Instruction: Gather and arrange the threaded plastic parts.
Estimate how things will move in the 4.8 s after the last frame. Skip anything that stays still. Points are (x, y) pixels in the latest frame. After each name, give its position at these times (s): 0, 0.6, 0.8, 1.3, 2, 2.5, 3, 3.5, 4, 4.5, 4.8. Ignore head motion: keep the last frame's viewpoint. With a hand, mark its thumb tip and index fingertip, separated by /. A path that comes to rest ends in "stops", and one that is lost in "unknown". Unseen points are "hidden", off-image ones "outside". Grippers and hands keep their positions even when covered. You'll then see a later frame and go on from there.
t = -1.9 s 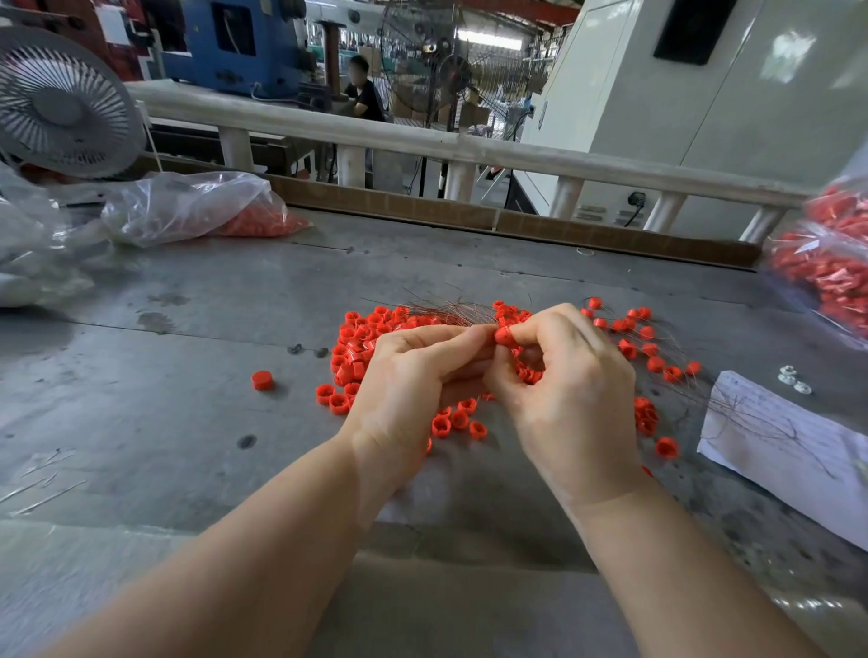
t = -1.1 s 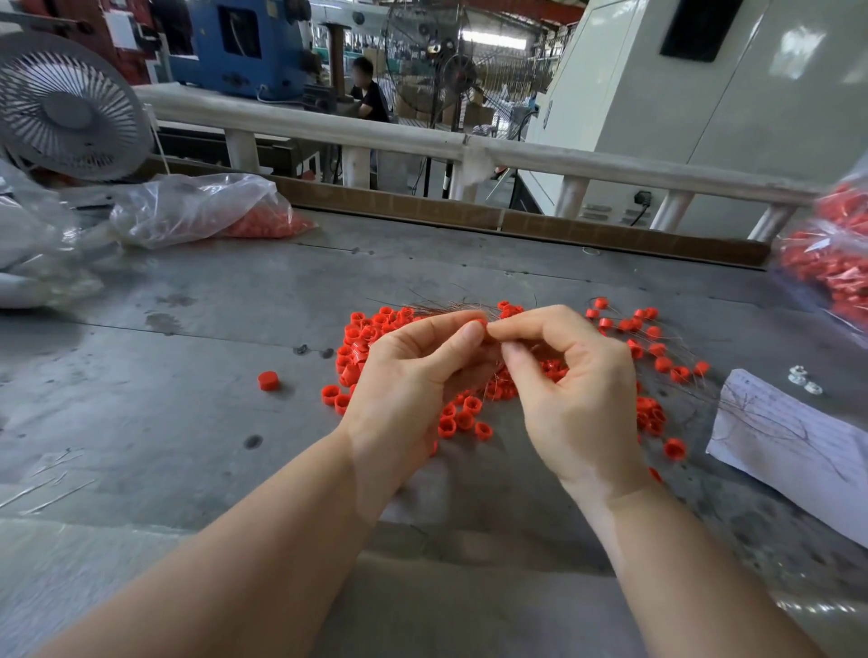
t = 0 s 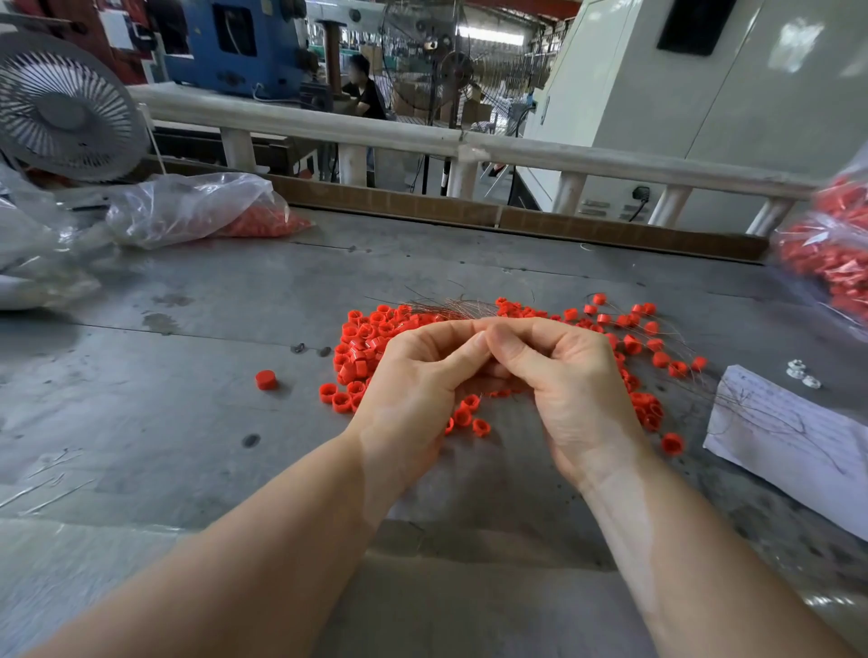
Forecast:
red plastic cap threaded with wire: (487, 336) (493, 327) (494, 326) (494, 331) (496, 329) (498, 324) (496, 323) (504, 328) (499, 332) (491, 313) (491, 314)
left hand: (498, 336)/(517, 333) (492, 328)/(513, 323) (508, 332)/(522, 317) (511, 343)/(517, 321) (509, 337)/(514, 320) (516, 335)/(518, 311) (505, 333)/(514, 316) (516, 337)/(523, 314) (515, 338)/(517, 316) (493, 320)/(516, 305) (491, 320)/(523, 307)
right hand: (483, 331)/(466, 328) (497, 318)/(459, 326) (506, 320)/(473, 325) (501, 325)/(463, 327) (503, 324)/(461, 319) (509, 314)/(472, 311) (504, 325)/(464, 322) (521, 312)/(480, 308) (511, 327)/(481, 320) (513, 321)/(481, 308) (515, 323)/(486, 310)

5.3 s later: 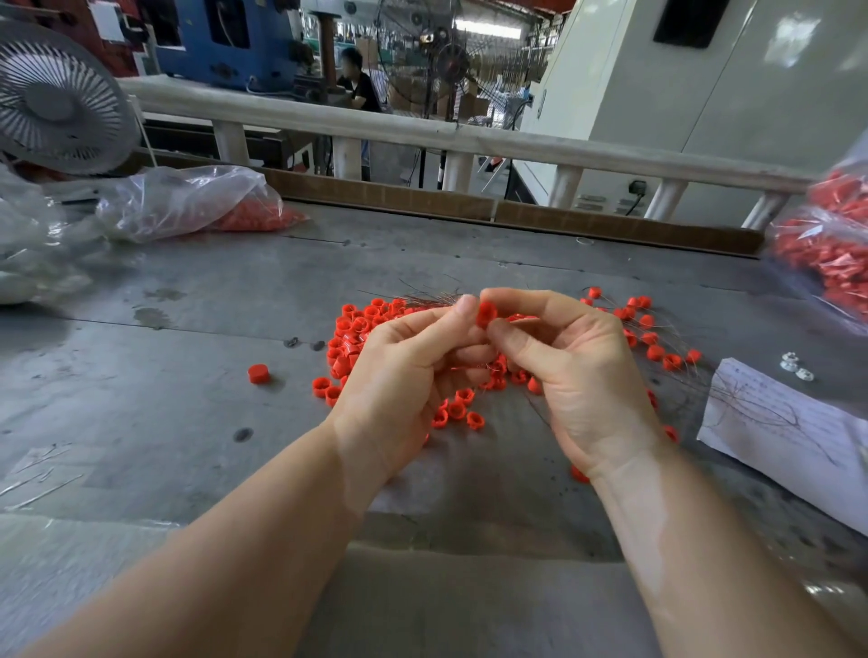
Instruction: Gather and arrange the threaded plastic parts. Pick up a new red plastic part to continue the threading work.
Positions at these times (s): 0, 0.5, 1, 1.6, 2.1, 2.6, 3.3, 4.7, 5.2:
red plastic cap threaded with wire: (486, 313) (495, 309) (478, 316) (479, 330) (471, 306) (474, 318) (471, 310) hidden hidden
left hand: (478, 307)/(506, 324) (490, 319)/(507, 321) (499, 319)/(499, 316) (496, 330)/(495, 317) (477, 309)/(493, 300) (479, 319)/(489, 316) (473, 315)/(486, 312) (462, 318)/(470, 317) (461, 361)/(458, 363)
right hand: (490, 323)/(481, 293) (505, 317)/(484, 298) (482, 325)/(486, 307) (491, 336)/(462, 313) (500, 315)/(464, 299) (470, 343)/(465, 309) (471, 333)/(466, 347) (684, 352)/(650, 347) (557, 341)/(543, 331)

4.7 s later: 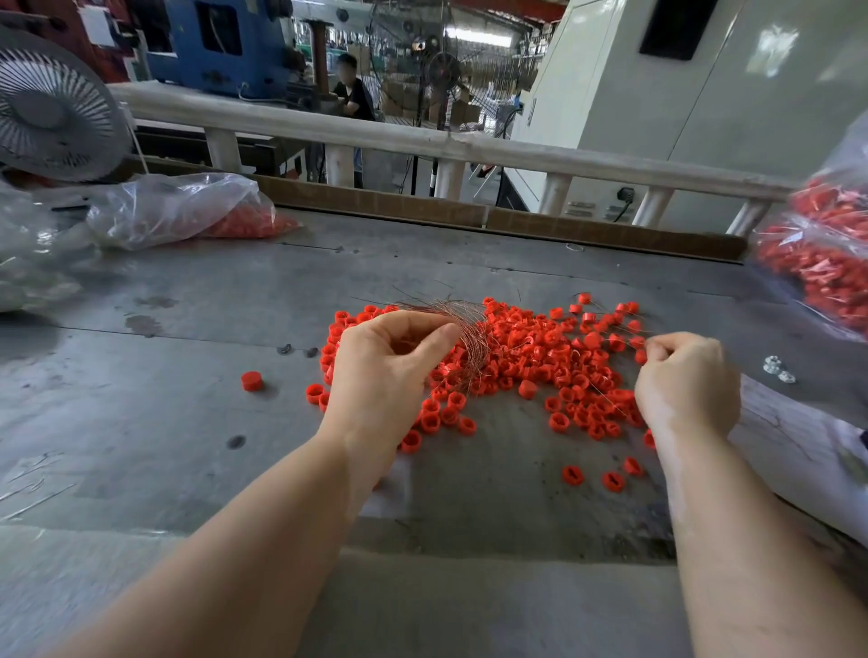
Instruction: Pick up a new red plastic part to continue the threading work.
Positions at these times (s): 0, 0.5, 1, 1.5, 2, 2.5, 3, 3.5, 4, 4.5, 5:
left hand: (454, 324)/(461, 323) (453, 367)/(450, 368) (433, 323)/(418, 353) (412, 349)/(427, 329) (455, 359)/(441, 354) (460, 365)/(459, 356) (471, 361)/(464, 360) (506, 400)/(495, 392) (491, 376)/(486, 371) (466, 351)/(460, 353) (465, 347)/(462, 348)
right hand: (670, 356)/(637, 351) (547, 346)/(533, 336) (525, 355)/(523, 357) (552, 359)/(539, 344) (546, 356)/(531, 331) (511, 362)/(505, 359) (523, 333)/(529, 343) (517, 328)/(526, 333) (499, 360)/(511, 364) (493, 393)/(465, 369) (486, 369)/(478, 362)

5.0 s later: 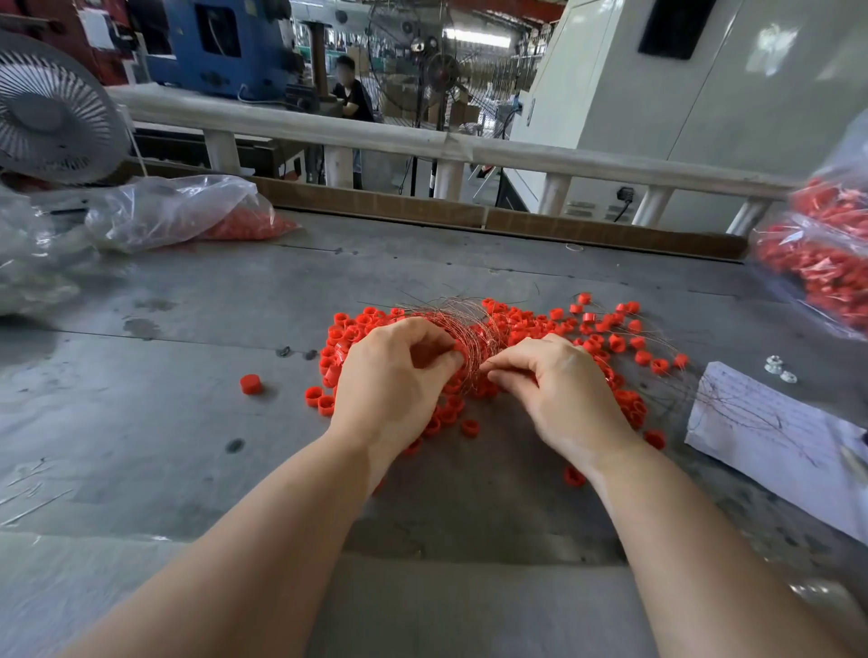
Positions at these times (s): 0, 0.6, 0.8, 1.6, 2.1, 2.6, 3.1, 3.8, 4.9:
red plastic cap: hidden hidden hidden hidden hidden (476, 339) (459, 320) (487, 321) (474, 315)
thin copper wire strand: hidden hidden hidden (479, 336) (477, 338) (566, 288) (490, 328) (491, 347) (491, 342)
left hand: (464, 349)/(462, 350) (491, 367)/(486, 360) (492, 373)/(490, 365) (497, 381)/(493, 364) (502, 382)/(500, 374) (482, 346)/(477, 340) (461, 324)/(467, 310) (483, 338)/(500, 311) (472, 327)/(485, 304)
right hand: (486, 370)/(478, 364) (482, 353)/(476, 348) (485, 351)/(476, 350) (490, 341)/(475, 341) (485, 331)/(471, 330) (591, 281)/(573, 248) (501, 315)/(490, 314) (492, 312)/(492, 325) (496, 310)/(499, 323)

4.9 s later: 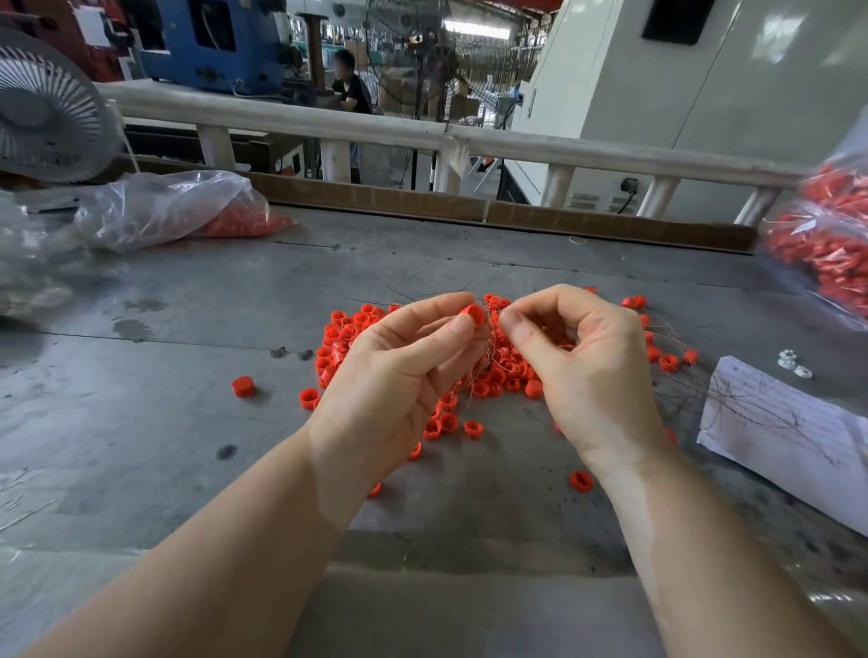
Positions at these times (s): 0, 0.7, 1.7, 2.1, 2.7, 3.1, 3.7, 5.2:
right hand: (495, 308)/(499, 322) (500, 306)/(502, 319) (497, 312)/(489, 305) (497, 312)/(491, 305) (487, 321)/(485, 316) (486, 319)/(484, 319) (483, 326)/(478, 324) (487, 329)/(482, 327)

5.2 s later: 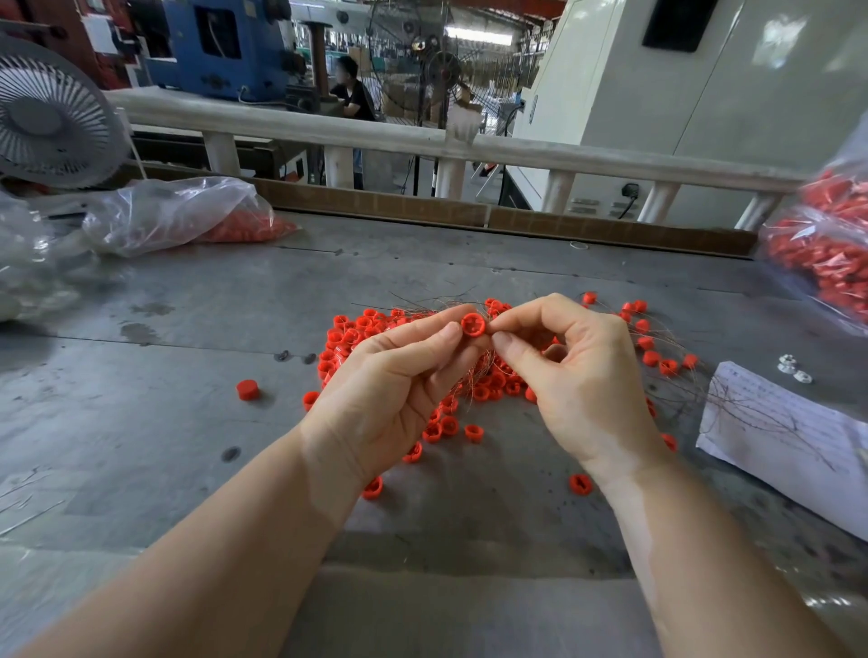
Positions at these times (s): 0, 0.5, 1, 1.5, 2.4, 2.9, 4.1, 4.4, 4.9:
right hand: (487, 334)/(482, 332) (490, 330)/(487, 331) (487, 329)/(485, 329) (488, 331)/(486, 331) (486, 330)/(487, 330) (488, 334)/(487, 333) (493, 345)/(487, 328) (492, 348)/(491, 325) (472, 351)/(483, 333)

